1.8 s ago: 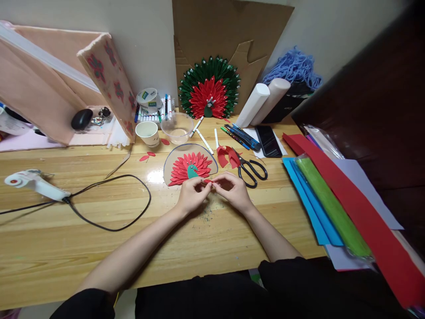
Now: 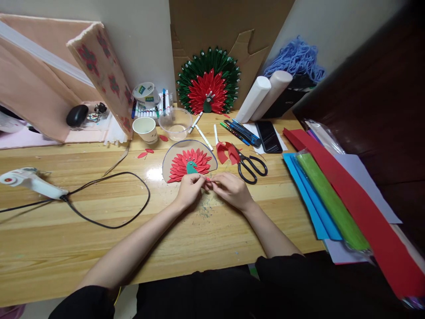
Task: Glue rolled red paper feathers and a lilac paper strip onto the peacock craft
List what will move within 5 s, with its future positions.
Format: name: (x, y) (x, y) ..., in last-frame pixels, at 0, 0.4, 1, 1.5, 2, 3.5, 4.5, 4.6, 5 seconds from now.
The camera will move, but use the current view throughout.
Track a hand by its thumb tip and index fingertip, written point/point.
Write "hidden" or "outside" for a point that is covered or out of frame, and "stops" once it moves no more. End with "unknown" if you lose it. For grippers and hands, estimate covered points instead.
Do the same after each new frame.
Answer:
left hand: (207, 176)/(211, 186) (208, 175)/(210, 187) (207, 173)/(210, 183) (209, 175)/(210, 185) (210, 175)/(211, 185) (210, 173)/(211, 182) (211, 176)/(211, 178) stops
right hand: (214, 184)/(210, 184) (214, 182)/(210, 182) (216, 182)/(212, 181) (214, 182)/(210, 181) (214, 180)/(213, 180) stops

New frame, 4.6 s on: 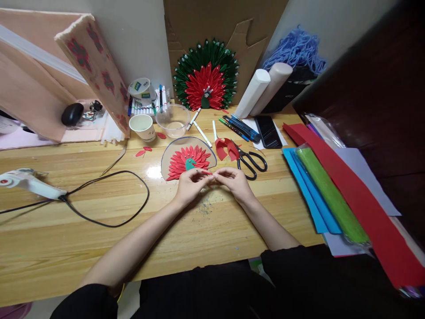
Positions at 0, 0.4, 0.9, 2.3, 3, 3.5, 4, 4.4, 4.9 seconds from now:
left hand: (214, 177)/(211, 175) (211, 175)/(210, 176) (202, 167)/(209, 175) (205, 169)/(205, 175) (209, 172)/(204, 175) (206, 170)/(204, 175) (210, 174)/(206, 172) stops

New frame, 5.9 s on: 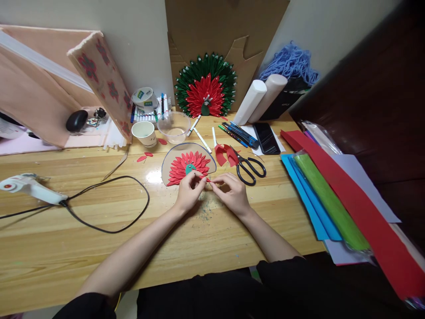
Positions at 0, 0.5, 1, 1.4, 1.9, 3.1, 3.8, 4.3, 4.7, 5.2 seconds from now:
left hand: (207, 178)/(204, 181) (207, 178)/(206, 182) (208, 180)/(207, 181) (208, 180)/(207, 181) (207, 178)/(206, 180) (205, 177)/(205, 178) (200, 174)/(202, 171) (202, 177)/(204, 169) (201, 173)/(202, 172) (211, 180)/(212, 182)

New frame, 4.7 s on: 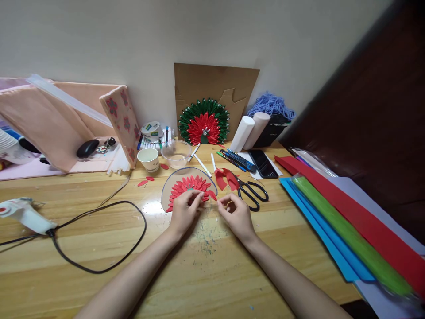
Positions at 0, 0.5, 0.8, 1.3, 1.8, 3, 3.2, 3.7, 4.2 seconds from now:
small red paper feather: (207, 198) (212, 203) (215, 200) (217, 203) (215, 200) (210, 186) stops
left hand: (203, 195)/(204, 196) (214, 203)/(215, 206) (216, 206)/(217, 210) (218, 209)/(217, 211) (212, 203)/(213, 208) (200, 196)/(204, 207) stops
right hand: (218, 202)/(219, 205) (215, 208)/(216, 209) (218, 200)/(216, 196) (220, 199)/(220, 194) (222, 201)/(218, 199) (212, 187)/(210, 187) stops

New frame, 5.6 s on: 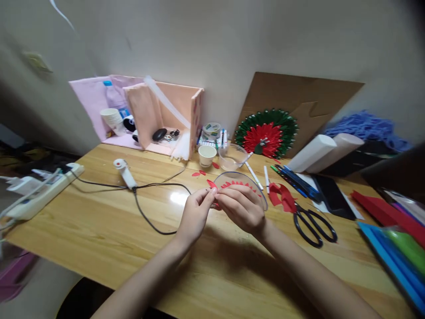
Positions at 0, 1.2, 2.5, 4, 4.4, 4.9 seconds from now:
small red paper feather: (211, 184) (109, 201) (112, 200) (110, 198) (150, 195) (211, 196)
white hot glue gun: (125, 173) (130, 172) (136, 192) (128, 173) stops
left hand: (217, 189)/(224, 199) (107, 206)/(114, 212) (110, 205)/(116, 212) (109, 201)/(118, 207) (148, 197)/(153, 206) (212, 202)/(214, 217)
right hand: (220, 203)/(212, 199) (125, 182)/(126, 184) (134, 202)/(139, 207) (126, 181)/(128, 182) (159, 174)/(155, 171) (217, 205)/(216, 207)

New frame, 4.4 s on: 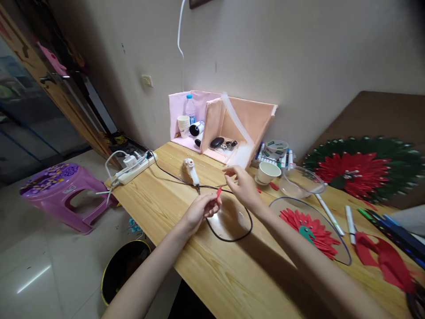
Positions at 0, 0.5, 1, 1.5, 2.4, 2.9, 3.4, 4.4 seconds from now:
small red paper feather: (218, 192) (283, 215) hidden hidden (307, 239) (376, 252) (363, 247) (346, 238)
left hand: (218, 193)/(220, 203) (282, 221)/(283, 239) (309, 227)/(311, 242) (301, 219)/(292, 219) (315, 237)/(304, 240) (313, 219)/(306, 221) (351, 233)/(341, 235) (343, 224)/(333, 233)
right hand: (226, 176)/(222, 172) (293, 227)/(288, 229) (333, 225)/(328, 224) (315, 228)/(314, 231) (313, 238)/(311, 236) (385, 252)/(380, 251) (376, 248)/(373, 250) (354, 244)/(350, 243)

